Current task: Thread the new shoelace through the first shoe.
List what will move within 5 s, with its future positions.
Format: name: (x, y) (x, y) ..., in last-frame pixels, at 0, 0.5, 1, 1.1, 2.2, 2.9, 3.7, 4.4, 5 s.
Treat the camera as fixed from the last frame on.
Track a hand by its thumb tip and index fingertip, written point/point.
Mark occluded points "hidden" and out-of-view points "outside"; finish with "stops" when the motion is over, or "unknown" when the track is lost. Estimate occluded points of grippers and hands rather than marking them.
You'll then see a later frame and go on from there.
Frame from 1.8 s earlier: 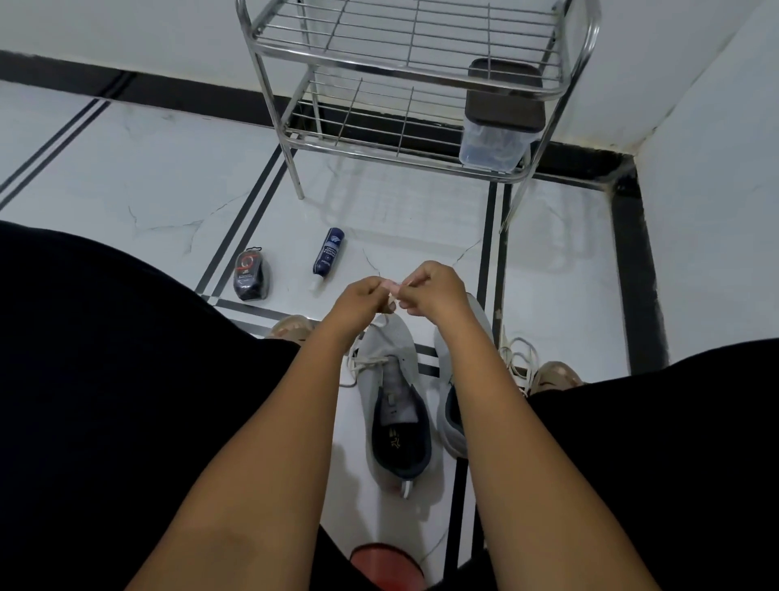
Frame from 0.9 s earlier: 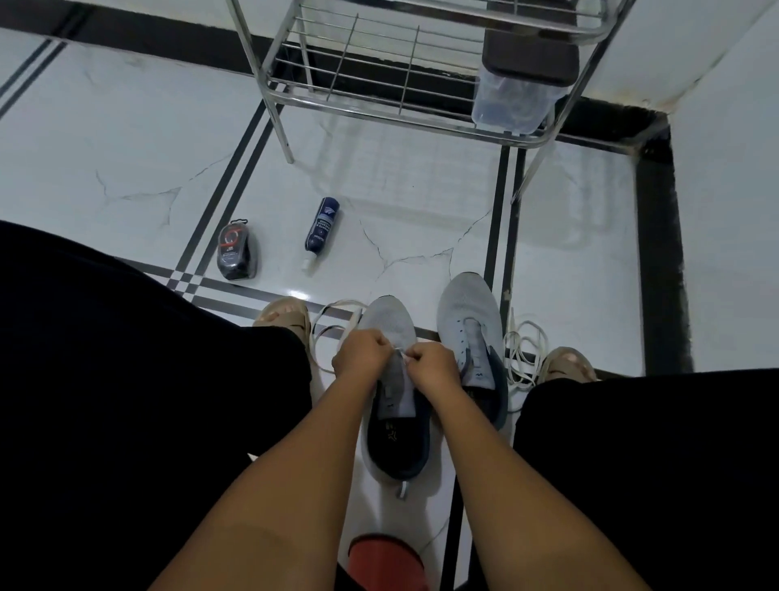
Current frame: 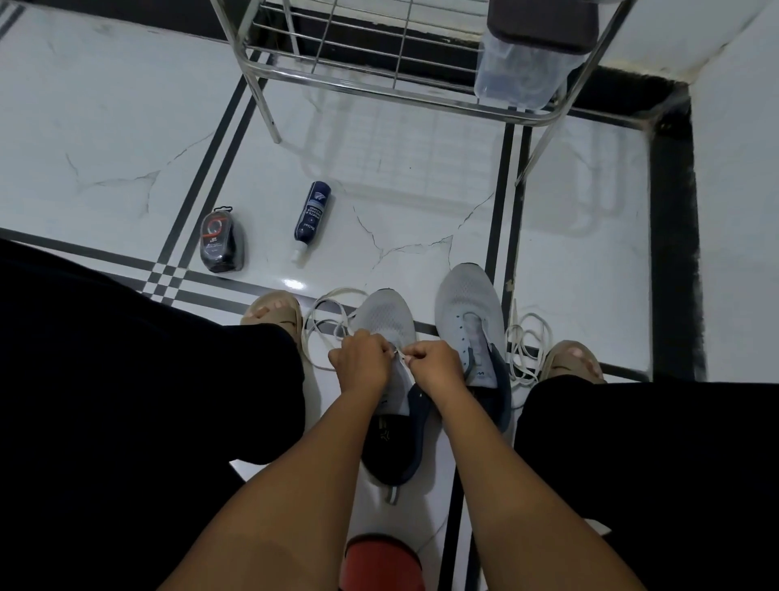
white shoelace: (335, 322) (334, 320) (333, 322) (333, 323) (375, 355) (376, 354) (387, 350) (396, 344) (386, 346)
left hand: (383, 347)/(390, 350) (379, 348)/(387, 353) (377, 349)/(379, 347) (380, 352)/(371, 341) (365, 373)/(352, 367) (370, 362)/(353, 367) (373, 365)/(363, 365) (373, 344)/(374, 333) (374, 262)/(361, 285)
right hand: (411, 355)/(403, 350) (403, 357)/(400, 351) (399, 344)/(395, 348) (408, 347)/(403, 347) (421, 352)/(417, 359) (409, 349)/(407, 352) (426, 347)/(431, 348) (429, 325)/(438, 332) (461, 250)/(445, 244)

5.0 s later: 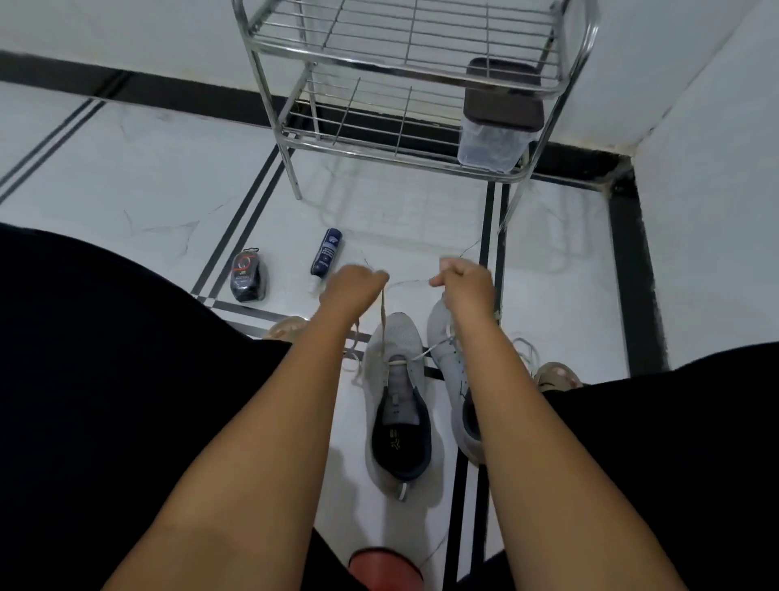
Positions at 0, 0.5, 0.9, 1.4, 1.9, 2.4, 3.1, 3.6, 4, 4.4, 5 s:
grey sneaker: (397, 400) (397, 400) (397, 400) (397, 400) (397, 389) (396, 384) (393, 386) (389, 387) (389, 387) (390, 385) (389, 399)
white shoelace: (389, 347) (395, 239) (398, 195) (392, 358) (377, 359) (379, 358) (399, 351) (392, 353) (391, 354) (394, 351) (379, 206)
left hand: (380, 279)/(370, 294) outside/(417, 26) outside (360, 342)/(351, 343) (393, 397)/(360, 384) (379, 397)/(349, 381) (365, 394)/(339, 379) (373, 396)/(343, 374) (374, 398)/(341, 376) (368, 352)/(346, 358) (387, 121)/(391, 109)
right hand: (449, 268)/(436, 265) outside outside (446, 333)/(450, 333) (410, 358)/(413, 365) (414, 349)/(411, 353) (457, 334)/(450, 334) (408, 351)/(408, 352) (419, 354)/(413, 348) (425, 352)/(422, 357) (447, 61)/(453, 53)

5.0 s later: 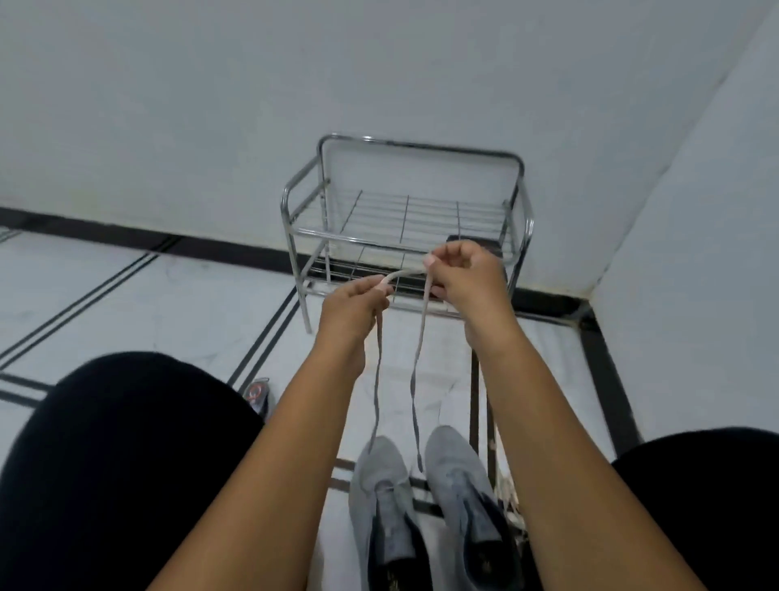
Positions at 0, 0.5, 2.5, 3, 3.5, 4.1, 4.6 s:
white shoelace: (381, 347) (388, 317) (388, 476) (390, 478) (397, 451) (406, 309) (417, 288)
left hand: (387, 289)/(390, 281) (409, 200)/(415, 201) unknown
right hand: (426, 257)/(430, 254) (447, 168)/(451, 170) (413, 510)/(420, 512) (414, 510)/(420, 510) (426, 425)/(424, 407) (442, 160)/(445, 157) (459, 157)/(465, 155)

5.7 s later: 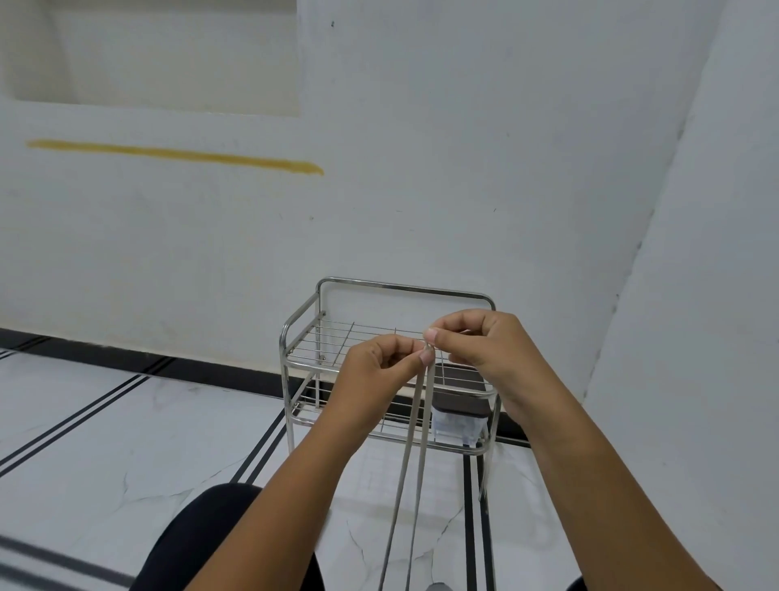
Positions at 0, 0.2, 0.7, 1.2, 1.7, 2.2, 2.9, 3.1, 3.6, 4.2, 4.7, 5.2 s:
white shoelace: (414, 451) (412, 451) (349, 581) outside outside outside outside outside outside outside outside (388, 587)
left hand: (430, 351)/(431, 353) (427, 350)/(428, 356) (340, 442)/(347, 447) outside outside outside outside outside outside outside (410, 550)/(415, 571) outside
right hand: (423, 331)/(425, 333) (423, 330)/(424, 331) (450, 499)/(445, 498) outside outside outside outside outside outside outside (416, 537)/(405, 551) (477, 535)/(475, 534)

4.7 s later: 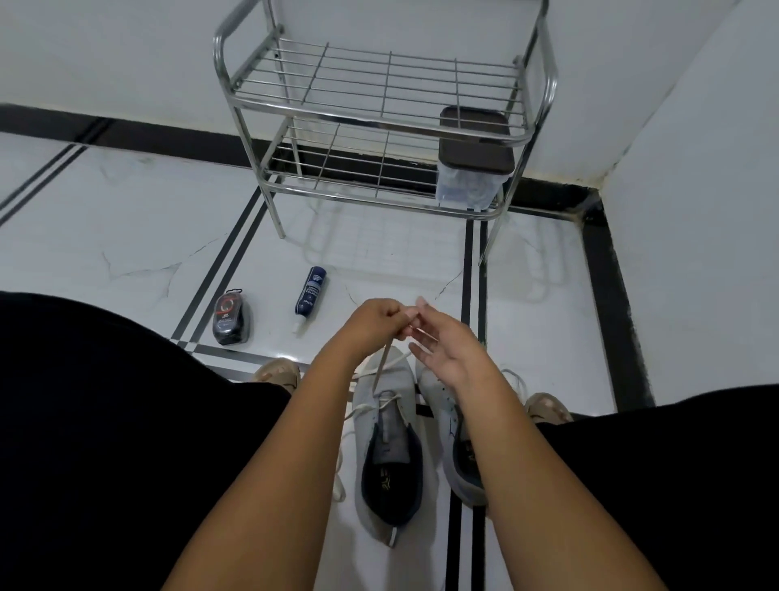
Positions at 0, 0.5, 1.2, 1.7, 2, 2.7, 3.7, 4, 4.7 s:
white shoelace: (380, 372) (389, 339) (374, 351) (372, 400) (347, 365) (343, 372) (398, 402) stops
left hand: (412, 310)/(417, 327) (342, 361)/(343, 374) (309, 356)/(305, 350) (398, 342)/(397, 348) (387, 396)/(385, 407) (395, 398)/(396, 405) (362, 416)/(355, 414) (354, 401)/(355, 399) (353, 401)/(352, 413)
right hand: (419, 299)/(407, 311) (487, 295)/(484, 294) (462, 300)/(455, 298) (418, 337)/(414, 340) (408, 417)/(411, 427) (407, 410)/(403, 420) (457, 386)/(456, 389) (437, 386)/(434, 365) (430, 411)/(428, 411)

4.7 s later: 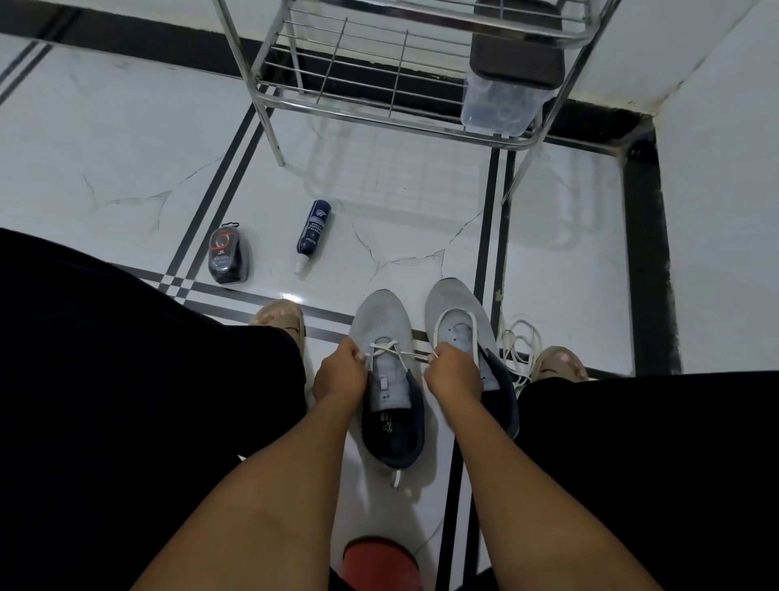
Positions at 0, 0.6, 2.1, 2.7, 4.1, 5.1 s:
grey sneaker: (388, 379) (389, 385) (393, 385) (394, 383) (395, 400) (395, 400)
white shoelace: (408, 351) (399, 354) (390, 355) (397, 353) (389, 348) (390, 339)
left hand: (358, 350)/(356, 361) (371, 369)/(364, 367) (355, 302)/(352, 316) (377, 357)/(367, 364) (409, 266)/(416, 270) (334, 312)/(318, 308)
right hand: (439, 362)/(436, 361) (429, 308)/(414, 297) (420, 385)/(428, 386) (420, 383)/(429, 387) (405, 312)/(393, 303) (444, 332)/(432, 326)

